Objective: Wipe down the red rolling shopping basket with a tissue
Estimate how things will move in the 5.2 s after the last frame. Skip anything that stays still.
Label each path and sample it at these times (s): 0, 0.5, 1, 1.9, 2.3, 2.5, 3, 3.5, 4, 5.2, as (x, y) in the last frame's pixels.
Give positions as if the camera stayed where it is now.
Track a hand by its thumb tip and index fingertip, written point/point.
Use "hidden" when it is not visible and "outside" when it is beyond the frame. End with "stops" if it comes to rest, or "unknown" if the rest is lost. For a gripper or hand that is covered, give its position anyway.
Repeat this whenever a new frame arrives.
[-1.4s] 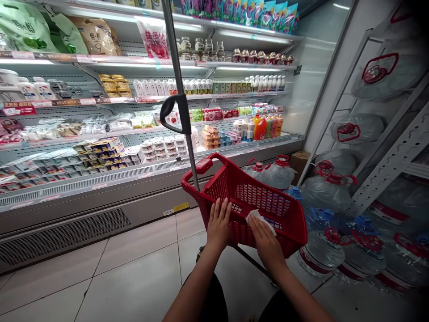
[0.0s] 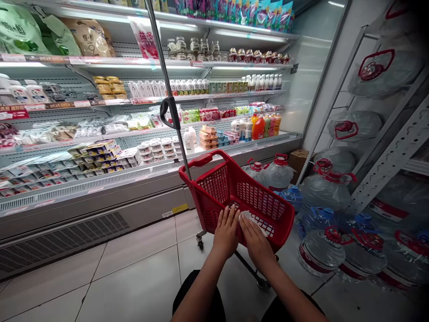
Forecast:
red rolling shopping basket: (236, 201) (231, 197) (225, 198) (220, 199) (216, 199) (216, 199) (217, 200) (216, 200) (213, 202) (218, 199)
white tissue: (249, 219) (257, 234) (261, 224) (254, 227) (248, 226) (247, 229) (235, 232) (236, 237) (231, 239) (231, 239)
left hand: (235, 231)/(241, 212) (242, 238)/(246, 218) (228, 236)/(231, 216) (227, 234)/(222, 224) (218, 241)/(219, 228) (220, 241)/(218, 226) (213, 249)/(215, 226) (226, 251)/(230, 230) (220, 241)/(229, 225) (218, 248)/(232, 235)
right hand: (252, 235)/(242, 219) (266, 257)/(251, 237) (274, 245)/(256, 227) (261, 238)/(247, 227) (262, 243)/(242, 231) (262, 242)/(244, 227) (242, 248)/(226, 236) (233, 250)/(222, 238) (247, 247)/(237, 230) (256, 247)/(250, 224)

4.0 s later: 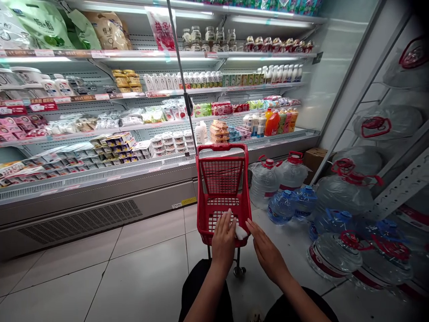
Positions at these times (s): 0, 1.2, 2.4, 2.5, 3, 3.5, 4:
red rolling shopping basket: (223, 195) (228, 192) (227, 191) (228, 192) (230, 197) (234, 203) (239, 203)
white tissue: (240, 232) (240, 232) (227, 228) (230, 230) (255, 234) (242, 217) (246, 215)
left hand: (229, 233)/(238, 218) (226, 239)/(241, 228) (220, 232)/(227, 225) (224, 234)/(230, 227) (245, 241)/(258, 232) (233, 227)/(247, 216) (238, 225)/(251, 213)
right hand: (256, 241)/(247, 224) (265, 242)/(261, 219) (249, 241)/(239, 224) (251, 241)/(242, 226) (273, 225)/(272, 211) (262, 225)/(267, 208) (265, 227)/(262, 211)

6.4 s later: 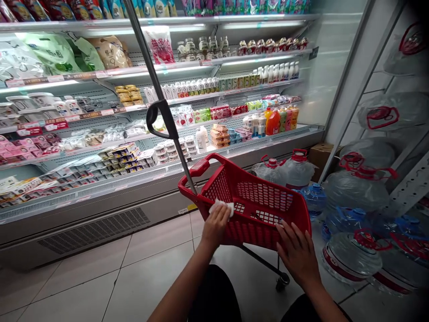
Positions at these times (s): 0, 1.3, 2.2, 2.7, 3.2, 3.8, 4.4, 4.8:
red rolling shopping basket: (247, 204) (250, 208) (247, 203) (244, 201) (237, 202) (232, 201) stops
white tissue: (223, 208) (221, 210) (229, 208) (227, 207) (243, 212) (257, 220) (278, 225) (248, 214)
left hand: (225, 218)/(230, 208) (220, 220)/(227, 210) (233, 217)/(237, 208) (230, 217)/(236, 206) (245, 223)/(252, 210) (258, 229)/(265, 216) (275, 237)/(287, 226) (245, 225)/(255, 212)
right hand: (281, 244)/(279, 226) (237, 234)/(234, 215) (261, 240)/(259, 220) (269, 238)/(267, 219) (278, 244)/(281, 222) (275, 244)/(278, 222) (293, 246)/(290, 223) (279, 238)/(283, 217)

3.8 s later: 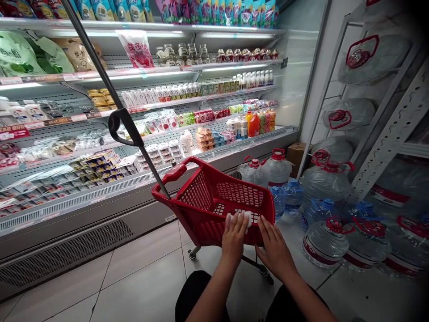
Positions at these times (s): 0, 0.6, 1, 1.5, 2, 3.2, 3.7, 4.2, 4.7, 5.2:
red rolling shopping basket: (216, 204) (215, 202) (215, 202) (218, 202) (220, 205) (231, 210) (237, 209) (235, 209) (232, 210) (228, 208)
white tissue: (241, 220) (260, 223) (232, 216) (219, 212) (225, 216) (188, 208) (214, 214) (219, 215) (219, 216) (225, 218)
left hand: (241, 230)/(248, 216) (258, 235)/(267, 223) (230, 227)/(238, 213) (217, 221)/(224, 208) (222, 226)/(229, 213) (187, 219)/(195, 204) (211, 224)/(218, 212) (216, 224)/(223, 211) (214, 224)/(223, 213) (222, 227)/(230, 214)
right hand: (258, 241)/(259, 220) (274, 241)/(270, 220) (261, 236)/(263, 215) (266, 241)/(263, 220) (253, 241)/(250, 222) (243, 236)/(239, 218) (246, 237)/(244, 218) (248, 239)/(243, 220) (246, 240)/(240, 221) (247, 238)/(239, 219)

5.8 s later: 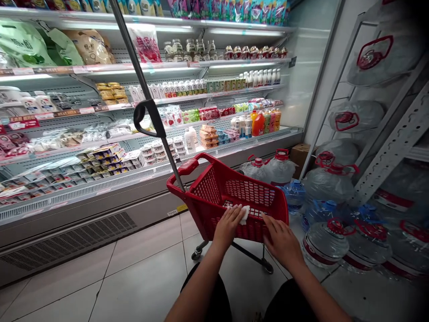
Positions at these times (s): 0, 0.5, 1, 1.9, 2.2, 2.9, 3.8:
white tissue: (242, 213) (243, 211) (233, 214) (218, 221) (225, 230) (218, 226) (215, 226)
left hand: (235, 224)/(247, 211) (241, 219)/(250, 207) (231, 224)/(239, 210) (219, 237)/(229, 220) (221, 246)/(232, 229) (211, 234)/(220, 220) (219, 236)/(226, 222)
right hand: (268, 234)/(264, 216) (255, 235)/(262, 215) (258, 231)/(257, 216) (251, 242)/(248, 221) (246, 245)/(248, 222) (243, 249)/(244, 224) (248, 242)/(244, 219)

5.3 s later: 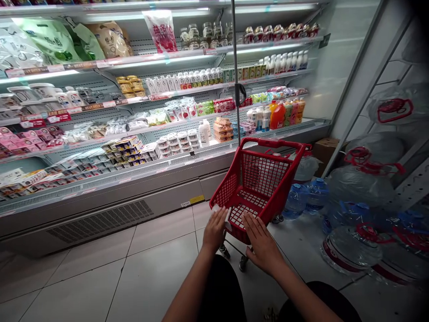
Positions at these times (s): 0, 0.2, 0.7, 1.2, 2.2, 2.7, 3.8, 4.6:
red rolling shopping basket: (257, 188) (259, 187) (264, 186) (266, 187) (266, 186) (264, 184) (266, 186) (266, 187)
white tissue: (221, 213) (227, 215) (222, 206) (236, 217) (219, 204) (248, 232) (228, 212) (224, 214)
left hand: (222, 224)/(230, 211) (228, 225)/(236, 213) (223, 211)/(230, 202) (238, 227)/(247, 217) (221, 207)/(225, 201) (246, 228)/(251, 217) (232, 223)/(239, 216) (225, 225)/(235, 214)
right hand: (247, 245)/(242, 219) (252, 244)/(248, 217) (258, 244)/(249, 218) (264, 238)/(255, 214) (264, 238)/(254, 211) (263, 236)/(256, 210) (264, 237)/(256, 211) (265, 239)/(256, 213)

